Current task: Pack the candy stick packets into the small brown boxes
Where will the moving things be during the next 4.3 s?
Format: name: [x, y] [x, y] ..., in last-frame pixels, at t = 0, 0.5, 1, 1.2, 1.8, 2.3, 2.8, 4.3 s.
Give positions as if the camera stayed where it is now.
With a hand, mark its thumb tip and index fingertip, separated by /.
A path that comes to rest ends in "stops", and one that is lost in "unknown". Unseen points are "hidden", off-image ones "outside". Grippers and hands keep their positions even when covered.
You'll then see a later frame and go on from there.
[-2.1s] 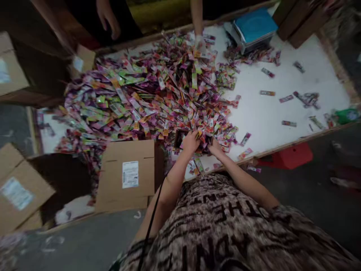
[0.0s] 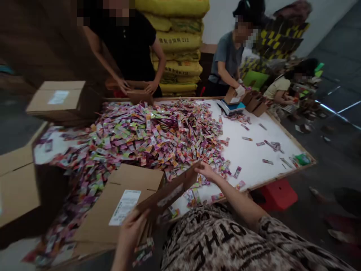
small brown cardboard box: [168, 193] [205, 181] [204, 186] [202, 181] [203, 182] [202, 183] [200, 189] [195, 164]
left hand: [148, 210]/[146, 209] [183, 184]/[177, 176] [189, 189]/[184, 180] [194, 193]/[183, 176] [195, 196]/[195, 187] [196, 188]/[193, 182] [194, 189]/[197, 189] [190, 167]/[188, 170]
right hand: [193, 171]/[193, 167] [218, 175]/[219, 170] [219, 173]/[221, 173] [213, 173]/[216, 171] [217, 184]/[213, 175] [208, 185]/[211, 174] [208, 193]/[204, 189] [204, 132]/[205, 133]

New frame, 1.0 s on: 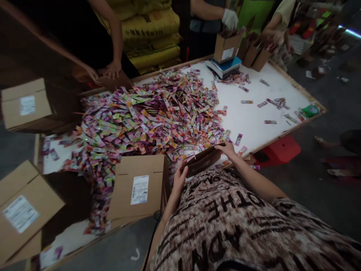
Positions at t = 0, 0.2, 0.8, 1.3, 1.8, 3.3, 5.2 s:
small brown cardboard box: [203, 160] [199, 157] [202, 157] [202, 158] [199, 164] [193, 138] [201, 139]
bunch of colorful candy stick packets: hidden hidden hidden hidden hidden [196, 111] [197, 129]
left hand: [188, 166]/[184, 158] [194, 169]/[181, 156] [197, 170]/[195, 163] [196, 163]/[192, 158] [195, 164]/[197, 164] [189, 144]/[188, 147] [199, 143]/[197, 140]
right hand: [216, 146]/[218, 145] [211, 147]/[214, 144] [215, 156]/[211, 148] [208, 158]/[209, 148] [208, 165]/[205, 162] [197, 105]/[198, 106] [202, 126]/[201, 123]

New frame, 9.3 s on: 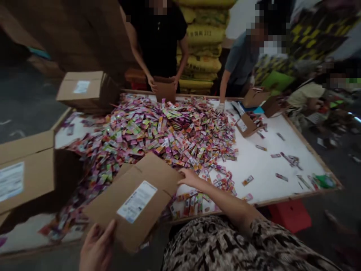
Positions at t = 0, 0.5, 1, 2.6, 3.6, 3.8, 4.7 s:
small brown cardboard box: [135, 199] [205, 176] [203, 186] [181, 207] [197, 172] [199, 174] [195, 172]
bunch of colorful candy stick packets: hidden hidden hidden hidden hidden [214, 145] [212, 165]
left hand: [117, 220]/[112, 223] [190, 181]/[187, 175] [197, 194]/[196, 191] unknown
right hand: [176, 183]/[176, 174] [226, 168]/[226, 166] [210, 181]/[211, 174] [190, 187]/[190, 186] unknown

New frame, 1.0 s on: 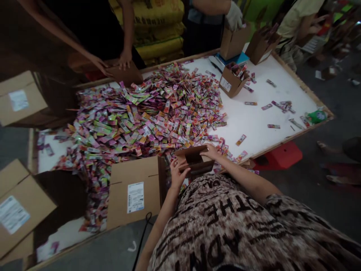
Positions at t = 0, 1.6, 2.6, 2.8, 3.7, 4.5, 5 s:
small brown cardboard box: [195, 160] [178, 182] [187, 149] [191, 150] [187, 150] [196, 147] [201, 146]
bunch of colorful candy stick packets: hidden hidden hidden [189, 120] [192, 140] [195, 127] [188, 146]
right hand: [200, 154]/[201, 147] [184, 164]/[184, 163] unknown

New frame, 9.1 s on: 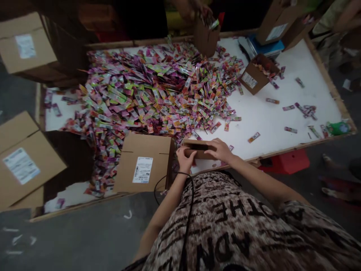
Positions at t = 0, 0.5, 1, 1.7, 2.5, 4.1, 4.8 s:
small brown cardboard box: [200, 149] [199, 149] [204, 140] [196, 128] hidden [243, 116] [272, 65]
bunch of colorful candy stick packets: hidden hidden hidden [210, 93] [202, 114] [258, 112] [279, 53]
left hand: [195, 151]/[190, 149] [197, 149]/[198, 151] [205, 150]/[194, 136] [194, 138]/[190, 139] unknown
right hand: [204, 153]/[204, 145] [204, 151]/[203, 153] [227, 123]/[227, 123] [200, 108]/[203, 108] [218, 129]/[213, 122] [236, 140]/[234, 135] [277, 65]/[281, 65]

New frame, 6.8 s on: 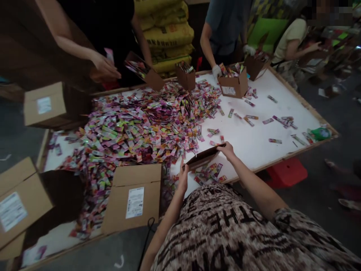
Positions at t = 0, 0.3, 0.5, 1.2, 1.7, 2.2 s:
small brown cardboard box: [203, 158] [202, 157] [204, 160] [206, 163] [204, 167] [206, 167]
left hand: [187, 164]/[183, 159] [190, 167]/[184, 157] [201, 173]/[197, 160] [204, 173]/[202, 167] [197, 168]/[192, 166] [205, 168]/[206, 168]
right hand: [217, 147]/[221, 145] [209, 148]/[215, 145] [207, 158]/[213, 148] [213, 158]/[212, 154] [212, 172]/[209, 164] [211, 173]/[208, 165]

